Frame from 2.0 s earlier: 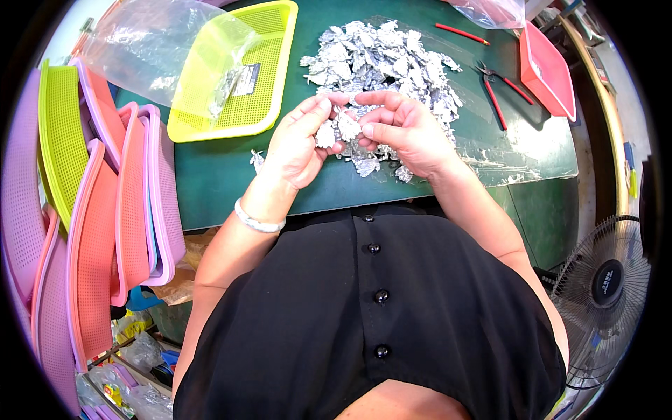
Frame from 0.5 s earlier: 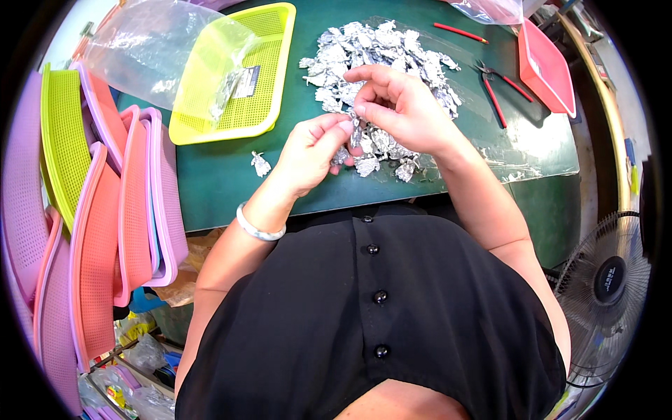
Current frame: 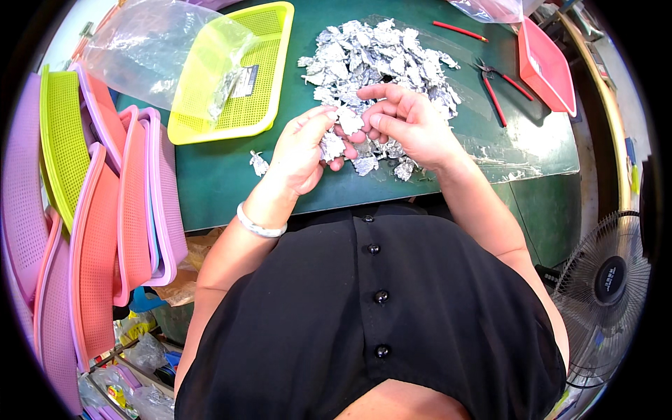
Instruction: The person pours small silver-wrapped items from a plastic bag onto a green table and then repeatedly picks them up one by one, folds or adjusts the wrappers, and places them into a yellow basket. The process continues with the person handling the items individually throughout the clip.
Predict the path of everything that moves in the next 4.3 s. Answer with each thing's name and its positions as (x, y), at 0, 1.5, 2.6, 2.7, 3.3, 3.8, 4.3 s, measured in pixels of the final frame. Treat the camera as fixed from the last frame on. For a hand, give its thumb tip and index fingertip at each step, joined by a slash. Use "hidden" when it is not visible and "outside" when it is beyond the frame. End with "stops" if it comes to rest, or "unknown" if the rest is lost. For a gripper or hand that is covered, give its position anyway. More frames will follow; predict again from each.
bunch of silver pieces: (332, 146) (324, 139) hidden hidden (143, 45) hidden hidden
small silver piece: (350, 121) (338, 114) hidden hidden hidden hidden hidden
left hand: (331, 111)/(349, 118) (310, 103)/(344, 100) unknown
right hand: (373, 118)/(359, 97) (364, 132)/(354, 95) (385, 124)/(379, 99) (391, 126)/(384, 104) (409, 138)/(407, 121) (441, 154)/(449, 134) (443, 147)/(453, 126)

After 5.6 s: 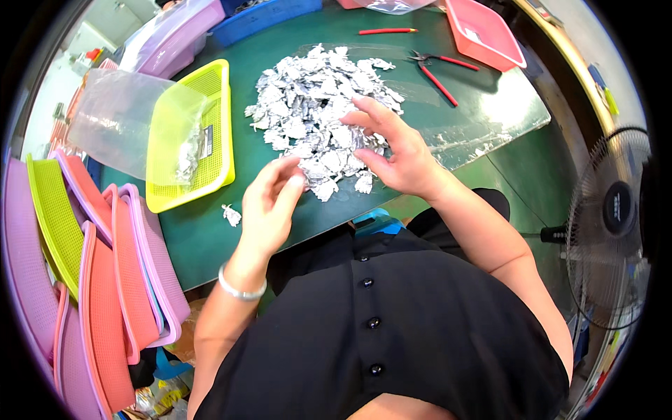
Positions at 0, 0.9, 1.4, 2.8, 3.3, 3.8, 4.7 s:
small silver piece: hidden (332, 119) (328, 124) (300, 142) (302, 145) (300, 144) hidden
left hand: (296, 180)/(296, 160) (313, 111)/(320, 111) (309, 119)/(315, 118) (291, 114)/(307, 119) (305, 118)/(315, 117) (299, 112)/(311, 107) (302, 114)/(316, 112)
right hand: (364, 154)/(360, 100) (353, 128)/(348, 95) (347, 127)/(343, 99) (356, 106)/(351, 75) (343, 83)/(341, 58) (340, 110)/(336, 93) (336, 134)/(330, 98)

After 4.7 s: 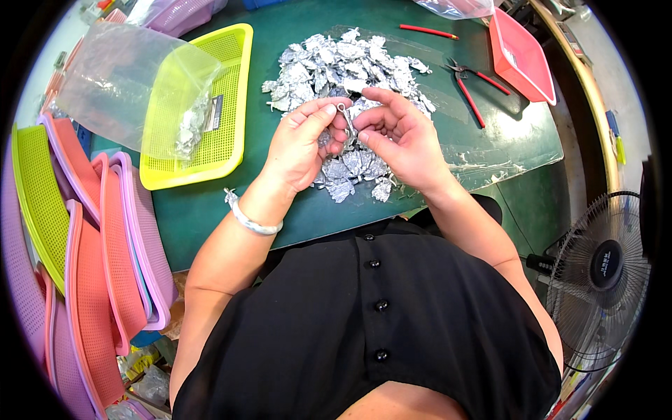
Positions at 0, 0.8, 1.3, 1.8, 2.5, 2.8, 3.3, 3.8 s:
small silver piece: (349, 122) (340, 124) (336, 127) hidden hidden hidden hidden hidden
left hand: (332, 106)/(346, 106) (322, 103)/(333, 100) (323, 102)/(336, 103) (336, 111)/(346, 106) (352, 122)/(350, 127) (353, 175)/(351, 146) (336, 116)/(337, 128) (336, 113)/(339, 124)
right hand: (364, 135)/(365, 94) (389, 112)/(390, 83) (391, 114)/(388, 79) (384, 94)/(375, 64) (357, 106)/(344, 84) (378, 110)/(368, 94) (381, 128)/(372, 111) (369, 137)/(360, 112)

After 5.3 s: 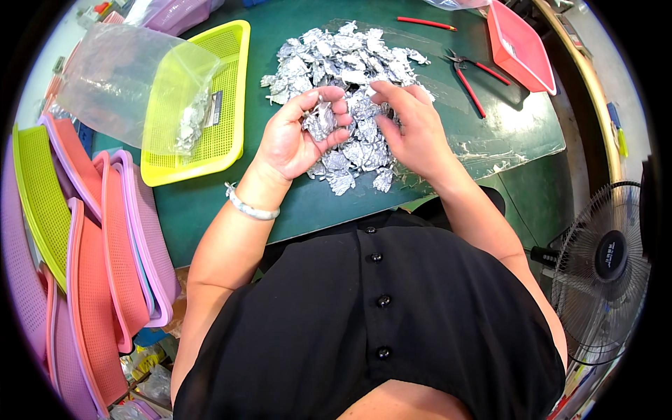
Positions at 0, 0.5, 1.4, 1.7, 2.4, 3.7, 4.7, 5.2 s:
small silver piece: hidden (362, 101) (355, 107) (355, 110) (344, 113) hidden hidden hidden
small silver piece: hidden hidden hidden hidden hidden (363, 102) (357, 112) (353, 113)
left hand: (313, 93)/(337, 92) (347, 115)/(349, 109) (336, 105)/(341, 104) (338, 106)/(343, 106) (323, 100)/(343, 95) (345, 110)/(349, 111) (338, 105)/(347, 104) (336, 105)/(348, 97)
right hand: (384, 117)/(376, 87) (376, 101)/(368, 76) (370, 119)/(364, 93) (372, 118)/(367, 92) (369, 128)/(365, 95) (383, 106)/(375, 84) (378, 109)/(368, 97) (372, 124)/(372, 86)

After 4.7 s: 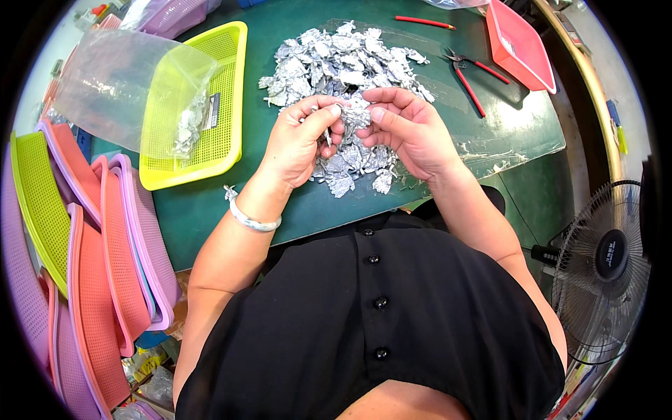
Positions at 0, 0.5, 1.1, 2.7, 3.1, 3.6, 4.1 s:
left hand: (337, 107)/(346, 106) (335, 106)/(346, 98) (331, 103)/(344, 96) (333, 105)/(334, 111) stops
right hand: (377, 110)/(367, 98) (371, 126)/(371, 87) (371, 129)/(371, 87) (365, 112)/(351, 86) (366, 113)/(355, 87) stops

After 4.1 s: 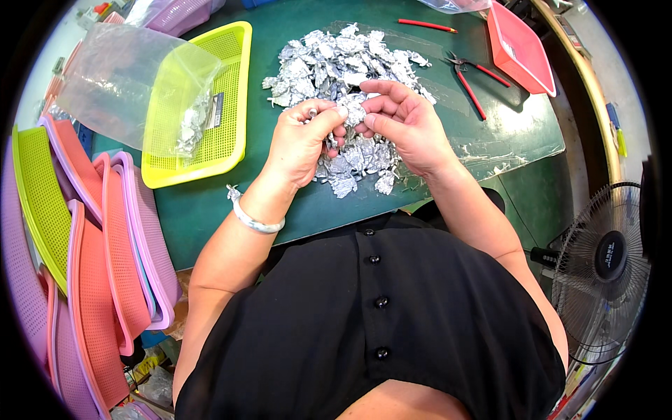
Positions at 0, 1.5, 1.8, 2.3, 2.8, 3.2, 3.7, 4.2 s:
small silver piece: (352, 111) (328, 109) (327, 109) (326, 104) hidden (119, 87) hidden hidden
left hand: (343, 110)/(341, 114) (308, 93)/(327, 88) (307, 94)/(325, 88) (304, 84)/(331, 79) unknown
right hand: (369, 117)/(363, 88) (377, 123)/(377, 90) (385, 123)/(386, 90) (401, 126)/(405, 93) (416, 123)/(415, 99) (412, 121)/(413, 98) (392, 98)/(389, 71) (372, 74)/(363, 52)

